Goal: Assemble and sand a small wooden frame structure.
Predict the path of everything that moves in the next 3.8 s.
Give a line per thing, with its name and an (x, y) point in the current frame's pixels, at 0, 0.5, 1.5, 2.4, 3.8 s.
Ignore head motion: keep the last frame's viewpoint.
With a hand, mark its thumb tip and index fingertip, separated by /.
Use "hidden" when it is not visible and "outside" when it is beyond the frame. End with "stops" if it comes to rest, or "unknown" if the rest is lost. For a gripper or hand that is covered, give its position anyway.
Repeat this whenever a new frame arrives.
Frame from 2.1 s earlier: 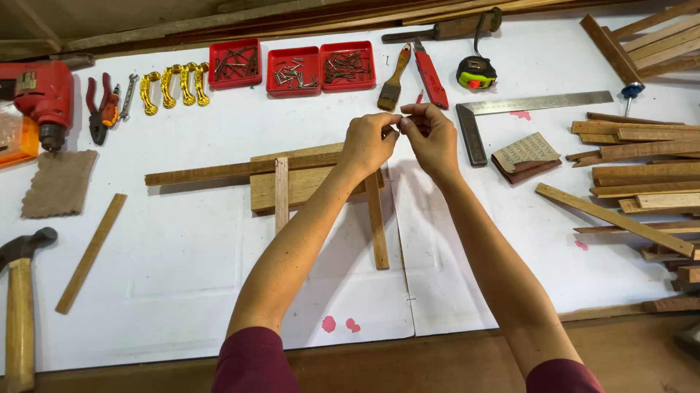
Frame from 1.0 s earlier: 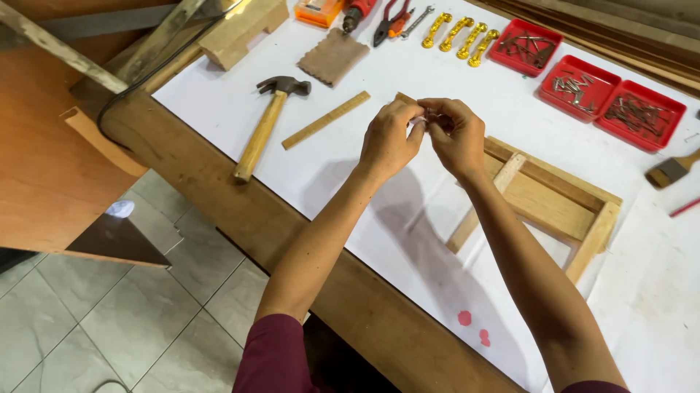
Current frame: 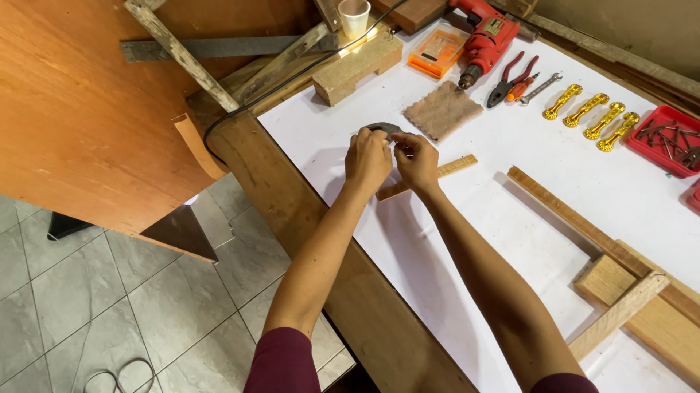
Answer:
claw hammer with wooden handle: (366, 158) (368, 163) (486, 218) (644, 313) outside
small nail: (392, 138) (389, 142) (548, 180) outside outside
left hand: (386, 149)/(383, 136) (382, 158)/(373, 146) (517, 197)/(509, 175) outside/(698, 269) outside
right hand: (398, 147)/(394, 136) (393, 150)/(390, 140) (552, 186)/(551, 180) outside outside

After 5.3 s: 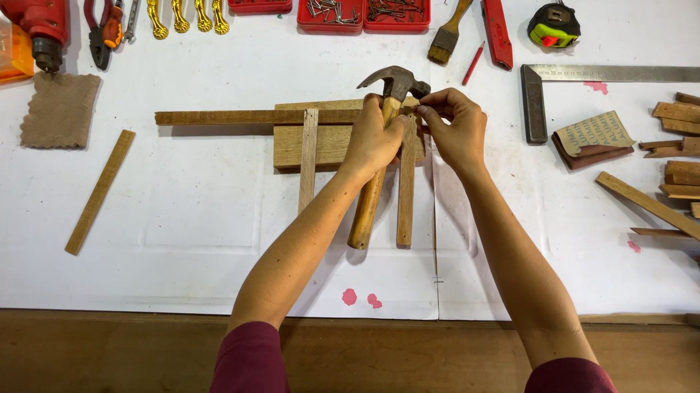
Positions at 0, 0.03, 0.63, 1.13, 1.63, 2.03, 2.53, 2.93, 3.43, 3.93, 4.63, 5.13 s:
claw hammer with wooden handle: (377, 157) (377, 157) (375, 158) (374, 156) (372, 154) (374, 142) (370, 141) (369, 138) (366, 138) (364, 138) (357, 141) (358, 137)
left hand: (402, 116)/(392, 111) (402, 116)/(391, 111) (403, 119)/(390, 107) (401, 118)/(388, 103) (400, 116)/(388, 101) (401, 115)/(386, 86) (401, 119)/(392, 91) (404, 114)/(395, 87) (400, 116)/(394, 89) (397, 114)/(391, 87) (398, 114)/(394, 86) (396, 111)/(395, 81)
right hand: (421, 106)/(422, 103) (420, 106)/(422, 103) (419, 109)/(419, 103) (421, 110)/(417, 101) (417, 114)/(415, 100) (421, 110)/(441, 94) (417, 111)/(440, 86) (421, 110)/(441, 85) (418, 109)/(440, 77) (418, 108)/(455, 63) (412, 109)/(447, 68) (414, 104)/(446, 65)

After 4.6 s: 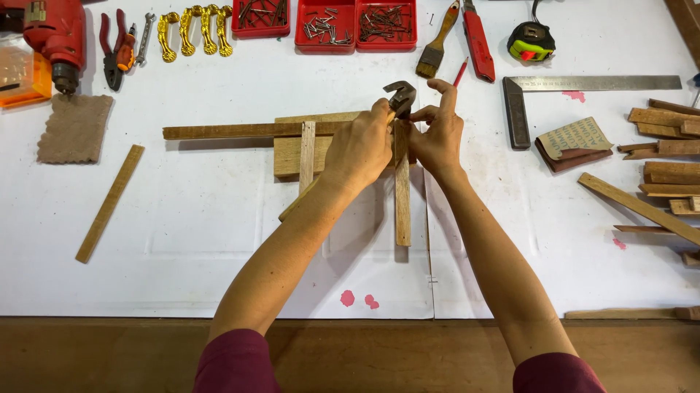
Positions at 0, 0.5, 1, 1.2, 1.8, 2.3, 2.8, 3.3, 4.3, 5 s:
short wooden frame slat: (401, 181) (401, 180) (401, 182) (400, 181) (419, 182) (403, 181) stops
left hand: (386, 126)/(382, 100) (385, 124)/(383, 96) (391, 120)/(386, 90) (386, 123)/(383, 96) (384, 122)/(374, 93) (381, 129)/(372, 100) (391, 126)/(385, 100) (392, 126)/(387, 101) (395, 118)/(390, 85) (392, 133)/(384, 99)
right hand: (400, 122)/(430, 84) (402, 118)/(430, 81) (403, 123)/(429, 85) (402, 122)/(428, 86) (406, 121)/(411, 103) (406, 121)/(406, 112) (404, 121)/(426, 94) stops

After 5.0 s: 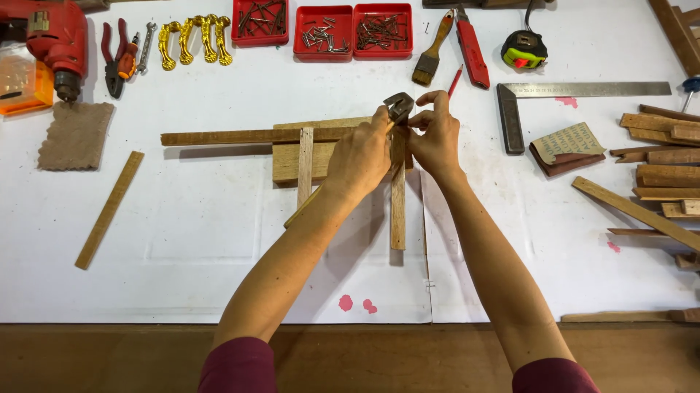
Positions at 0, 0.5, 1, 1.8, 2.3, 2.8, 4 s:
claw hammer with wooden handle: (349, 162) (354, 151) (354, 154) (350, 160) (347, 155) (354, 150) (364, 155)
left hand: (387, 139)/(379, 106) (388, 126)/(380, 91) (380, 129)/(372, 99) (377, 138)/(367, 109) (381, 129)/(376, 102) (383, 122)/(373, 91) (389, 129)/(381, 97)
right hand: (398, 126)/(422, 104) (402, 125)/(422, 104) (401, 125)/(419, 104) (399, 125)/(416, 83) (398, 123)/(424, 80) (396, 126)/(420, 85) (405, 126)/(410, 101)

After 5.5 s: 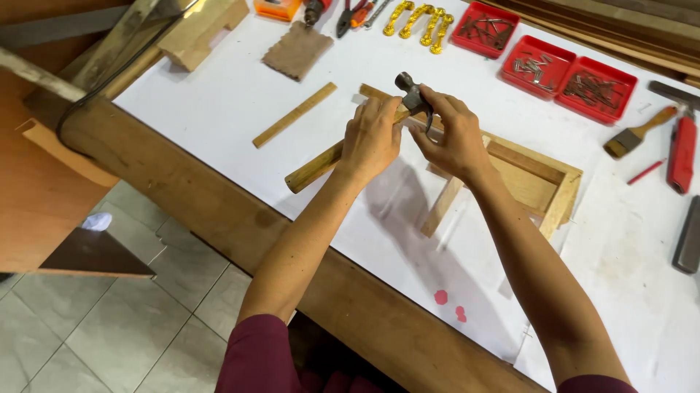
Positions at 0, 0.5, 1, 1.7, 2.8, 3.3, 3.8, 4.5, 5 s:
claw hammer with wooden handle: (359, 143) (226, 129) (200, 122) (203, 114) (233, 117) (233, 117) hidden hidden hidden
left hand: (399, 128)/(399, 99) (280, 114)/(273, 88) (248, 113)/(243, 90) (255, 104)/(250, 80) (474, 135)/(489, 115) (561, 172)/(594, 155) outside outside outside
right hand: (413, 129)/(421, 85) (295, 113)/(284, 75) (266, 111)/(251, 77) (270, 113)/(257, 79) (468, 146)/(475, 119) (557, 184)/(573, 159) outside outside outside

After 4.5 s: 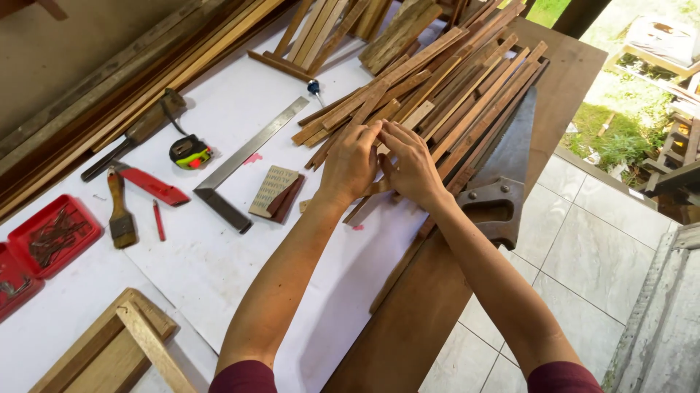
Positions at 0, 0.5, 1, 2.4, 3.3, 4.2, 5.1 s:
flat yellowish wooden strip: (355, 193) (355, 193) (355, 193) (355, 193) (327, 155) (310, 177) (310, 177)
bunch of long wooden sticks: (421, 104) (421, 104) (422, 103) (402, 91) (403, 87) (406, 93) (406, 96)
left hand: (372, 145)/(379, 121) (434, 152)/(431, 124) (430, 148)/(421, 120) (402, 127)/(392, 120) (400, 133)/(407, 112) (394, 122)/(390, 122) (391, 144)/(385, 138)
right hand: (382, 159)/(374, 129) (460, 142)/(441, 122) (462, 132)/(446, 116) (431, 120)/(421, 103) (432, 125)/(421, 109) (435, 128)/(426, 114) (433, 126)/(424, 115)

